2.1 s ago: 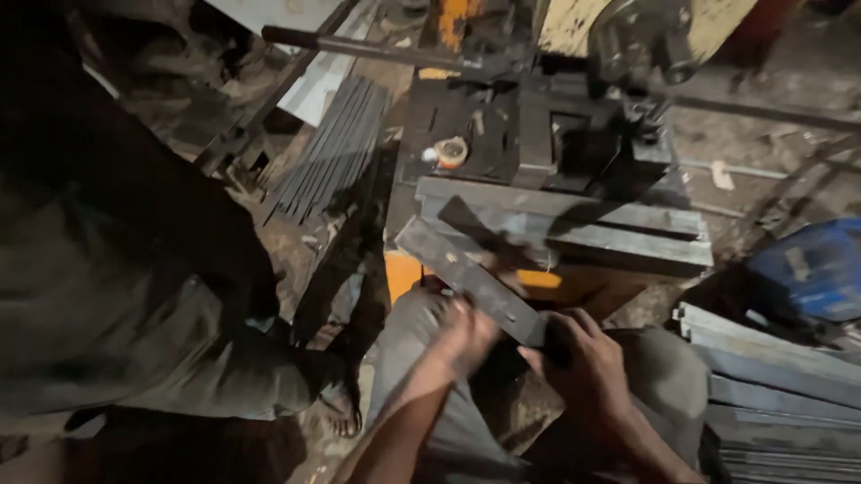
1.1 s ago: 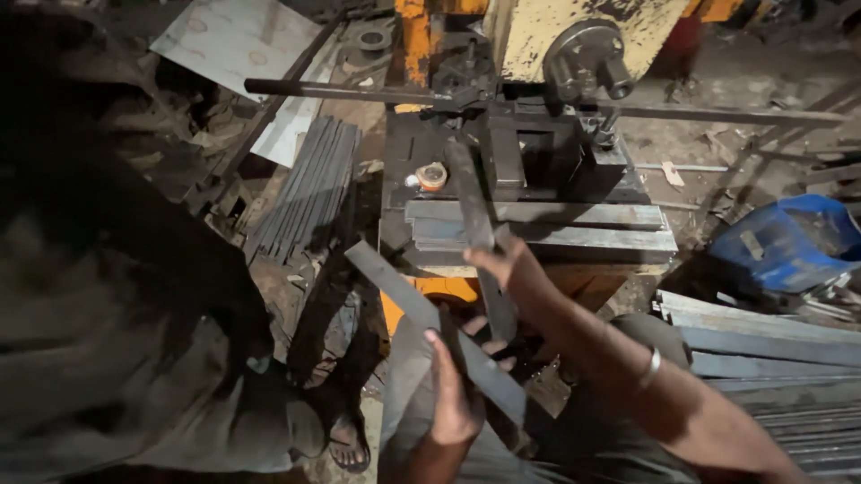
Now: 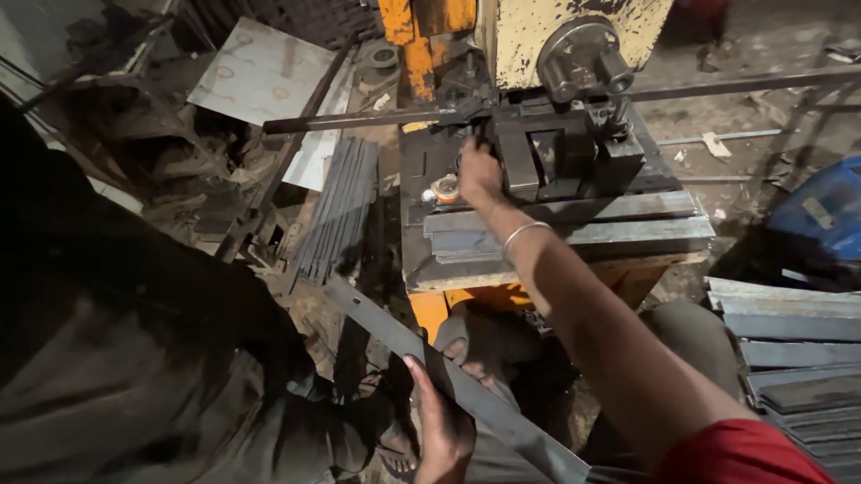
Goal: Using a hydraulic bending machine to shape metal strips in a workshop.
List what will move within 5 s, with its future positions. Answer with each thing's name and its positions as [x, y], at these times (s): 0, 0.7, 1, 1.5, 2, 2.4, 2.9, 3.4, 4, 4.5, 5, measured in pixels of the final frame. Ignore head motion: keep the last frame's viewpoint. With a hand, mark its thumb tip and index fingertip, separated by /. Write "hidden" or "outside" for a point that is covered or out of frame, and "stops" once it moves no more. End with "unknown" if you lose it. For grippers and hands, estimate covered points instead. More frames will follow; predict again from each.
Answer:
long grey metal strip: [455, 382] [486, 266] [542, 232] [628, 280] [706, 236] [754, 179] [746, 112] [670, 109] [639, 117] [639, 118] [637, 110]
left hand: [405, 364]/[449, 341] [483, 278]/[530, 253] [526, 238]/[559, 207] [630, 297]/[644, 243] [649, 232]/[668, 198] [642, 215]/[655, 164] [553, 165]/[534, 159] [544, 165]/[533, 155] [511, 153]/[497, 126] stops
right hand: [470, 157]/[472, 141] [626, 390]/[607, 313] [706, 352]/[707, 297] [687, 342]/[710, 287] [728, 256]/[732, 221] [721, 204]/[729, 157] [771, 135]/[772, 100] [683, 131]/[682, 97] [643, 133]/[643, 106] [640, 134]/[641, 111] [638, 133]/[642, 114]

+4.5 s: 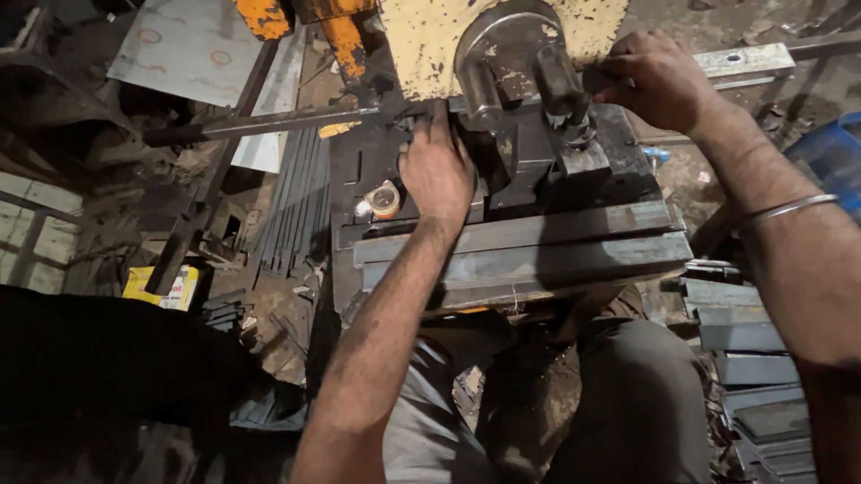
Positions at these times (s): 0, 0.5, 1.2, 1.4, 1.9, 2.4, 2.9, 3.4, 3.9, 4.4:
long grey metal strip: [592, 83] [591, 75] [589, 76] [582, 76] [589, 79] [584, 74] [585, 73] [576, 91] [573, 87] [593, 81]
left hand: [453, 138]/[437, 100] [454, 133]/[434, 96] [459, 139]/[432, 99] [457, 139]/[428, 99] [455, 139]/[431, 117] [446, 136]/[425, 130] [459, 137]/[429, 98] [450, 143]/[423, 110] [447, 140]/[424, 116] [438, 142]/[421, 102]
right hand: [598, 101]/[599, 73] [596, 99]/[600, 77] [591, 101]/[587, 77] [589, 98]/[586, 78] [585, 99]/[581, 74] [584, 90]/[594, 74] [578, 90]/[574, 83] [581, 105]/[579, 78] [570, 106]/[576, 88] [576, 86]/[587, 72]

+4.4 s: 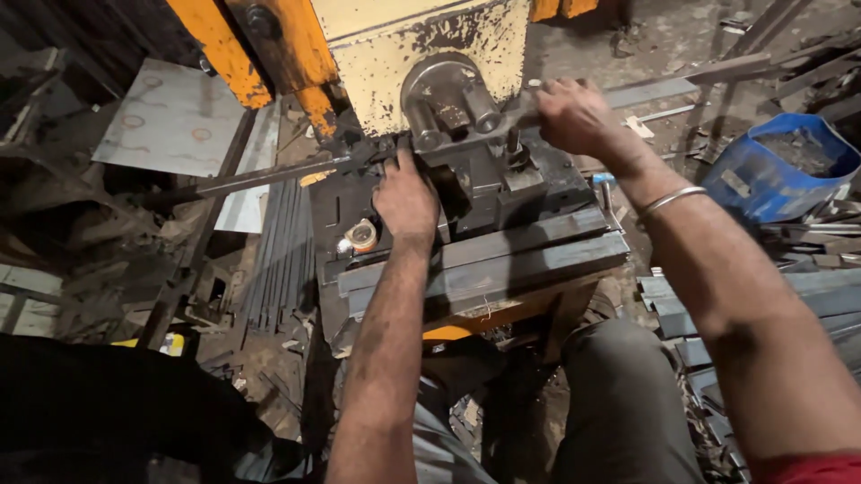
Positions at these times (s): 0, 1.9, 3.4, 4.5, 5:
long grey metal strip: [474, 247] [474, 247] [477, 221] [652, 112] [558, 97]
left hand: [417, 175]/[398, 141] [430, 225]/[411, 219] [435, 251]/[406, 229] [467, 145]/[457, 139] [471, 144]/[460, 138]
right hand: [531, 118]/[539, 106] outside [506, 236]/[531, 205] [672, 132]/[687, 99] [561, 112]/[562, 94]

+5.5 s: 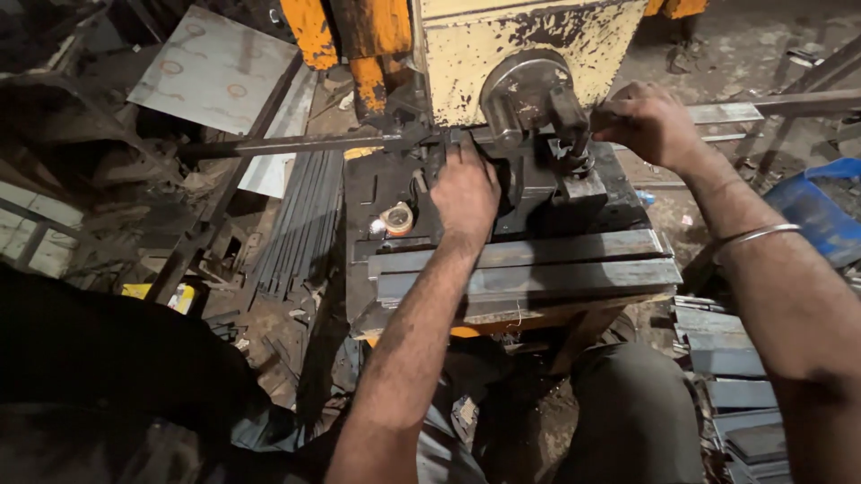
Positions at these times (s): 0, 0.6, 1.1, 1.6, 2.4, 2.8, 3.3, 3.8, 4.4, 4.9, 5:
left hand: [486, 163]/[464, 134] [469, 150]/[448, 123] [471, 150]/[455, 136] [466, 148]/[451, 139] [463, 149]/[449, 140] [463, 150]/[447, 139] [471, 141]/[449, 132] [469, 142]/[446, 136] stops
right hand: [598, 140]/[597, 112] [586, 131]/[584, 109] [580, 137]/[583, 120] [581, 136]/[580, 120] [580, 137]/[580, 111] [580, 136]/[580, 119] [579, 132]/[581, 113] [581, 132]/[582, 109] [569, 118]/[578, 106] [580, 110]/[588, 106] [583, 110]/[592, 110]

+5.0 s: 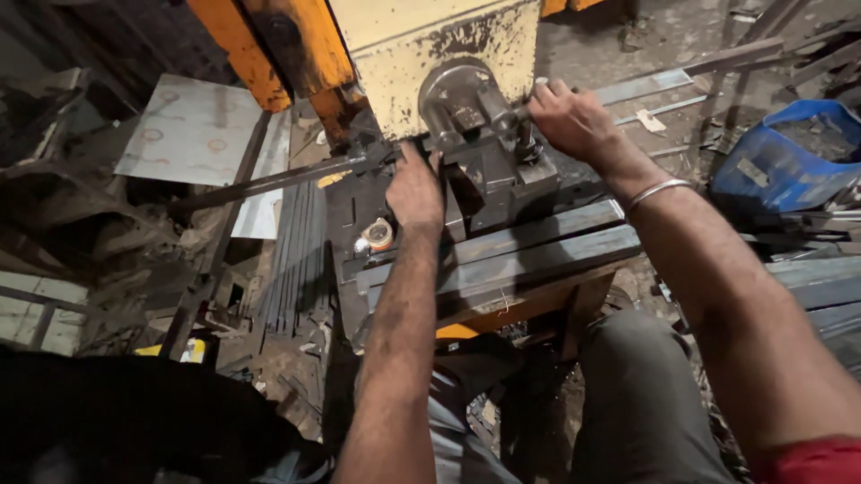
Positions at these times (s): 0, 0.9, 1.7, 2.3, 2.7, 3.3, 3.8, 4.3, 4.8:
long grey metal strip: [545, 108] [781, 125] [636, 98] [571, 109] [555, 99] [540, 104] [536, 110] stops
right hand: [537, 107]/[545, 106] [773, 133]/[772, 117] [653, 89]/[659, 92] [596, 102]/[591, 108] [562, 88]/[567, 101] [549, 100]/[558, 111] [553, 126]/[564, 91] [553, 126]/[555, 101] [551, 128]/[550, 104]

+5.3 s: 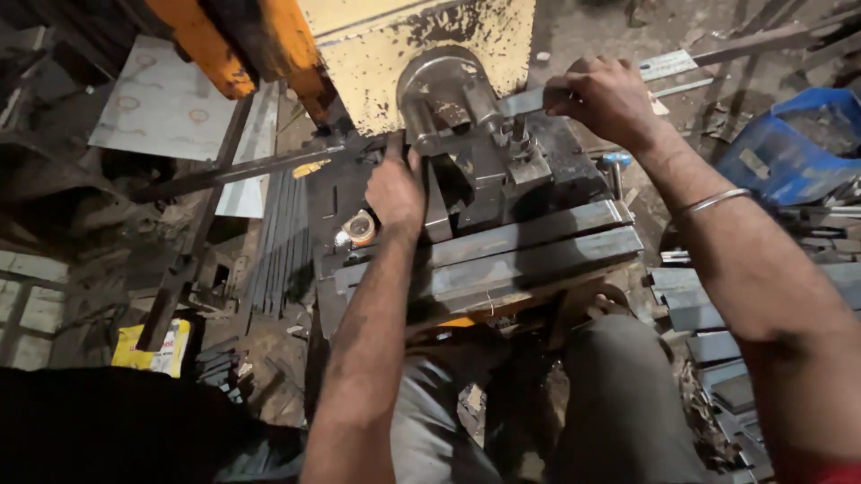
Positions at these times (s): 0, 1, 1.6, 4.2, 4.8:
long grey metal strip: [535, 100] [537, 100] [577, 121] hidden hidden
left hand: [416, 148]/[399, 129] [428, 150]/[403, 148] [431, 157]/[386, 134] unknown
right hand: [549, 114]/[550, 93] [528, 128]/[524, 97] [587, 115]/[590, 107] outside outside

